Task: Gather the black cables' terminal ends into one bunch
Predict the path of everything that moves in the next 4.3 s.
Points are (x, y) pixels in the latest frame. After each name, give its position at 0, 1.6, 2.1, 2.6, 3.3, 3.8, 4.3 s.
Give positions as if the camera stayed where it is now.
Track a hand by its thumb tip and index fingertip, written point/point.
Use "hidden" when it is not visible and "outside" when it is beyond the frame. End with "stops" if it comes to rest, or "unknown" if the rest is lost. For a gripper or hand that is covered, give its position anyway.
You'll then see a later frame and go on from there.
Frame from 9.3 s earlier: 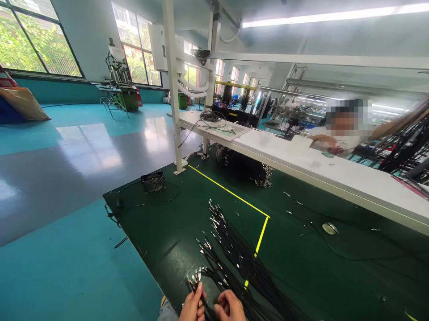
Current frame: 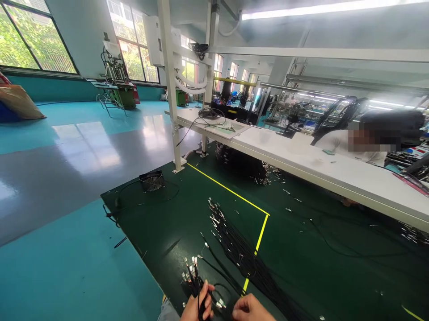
single black cable: (223, 267) (223, 267) (223, 267) (217, 276) hidden hidden hidden
left hand: (206, 281)/(213, 289) (200, 275)/(208, 274) (200, 276)/(210, 285) (201, 273)/(201, 296) (204, 270)/(209, 272) (206, 274)/(206, 289) unknown

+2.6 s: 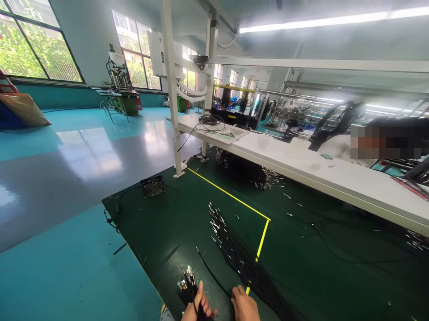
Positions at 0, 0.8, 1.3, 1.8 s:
left hand: (202, 280)/(202, 304) (204, 277)/(209, 279) (206, 281)/(206, 297) unknown
right hand: (239, 299)/(234, 297) (240, 308)/(237, 307) unknown

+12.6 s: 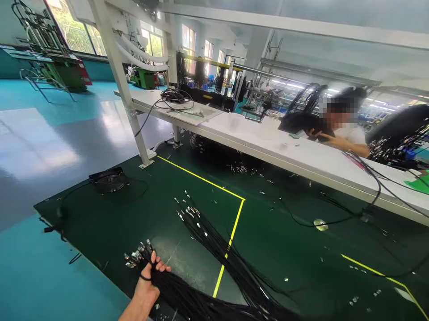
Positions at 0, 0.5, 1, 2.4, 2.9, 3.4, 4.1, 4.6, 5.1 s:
gathered bunch of black cables: (171, 287) (164, 296) (161, 293) (165, 261) (170, 258) (162, 262) (157, 259) (158, 257) (159, 253)
loose pile of black cables: (227, 256) (227, 256) (220, 252) (213, 236) stops
left hand: (157, 255)/(156, 263) (154, 262)/(153, 273) (156, 261)/(155, 272) (170, 243)/(176, 242) (174, 239)/(177, 245) (170, 246)/(171, 253) (167, 247)/(169, 256) (169, 248)/(170, 258) (168, 247)/(176, 247)

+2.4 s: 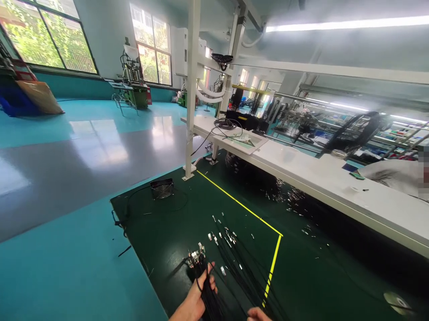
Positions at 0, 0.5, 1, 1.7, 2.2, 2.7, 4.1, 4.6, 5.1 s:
gathered bunch of black cables: (204, 285) (210, 284) (202, 286) (197, 280) (197, 277) (199, 273) (195, 283) stops
left hand: (210, 266)/(214, 266) (215, 263)/(216, 270) (211, 269)/(210, 278) (207, 270)/(208, 281) (207, 270)/(208, 283) (208, 270)/(213, 271) (205, 278)/(210, 289) unknown

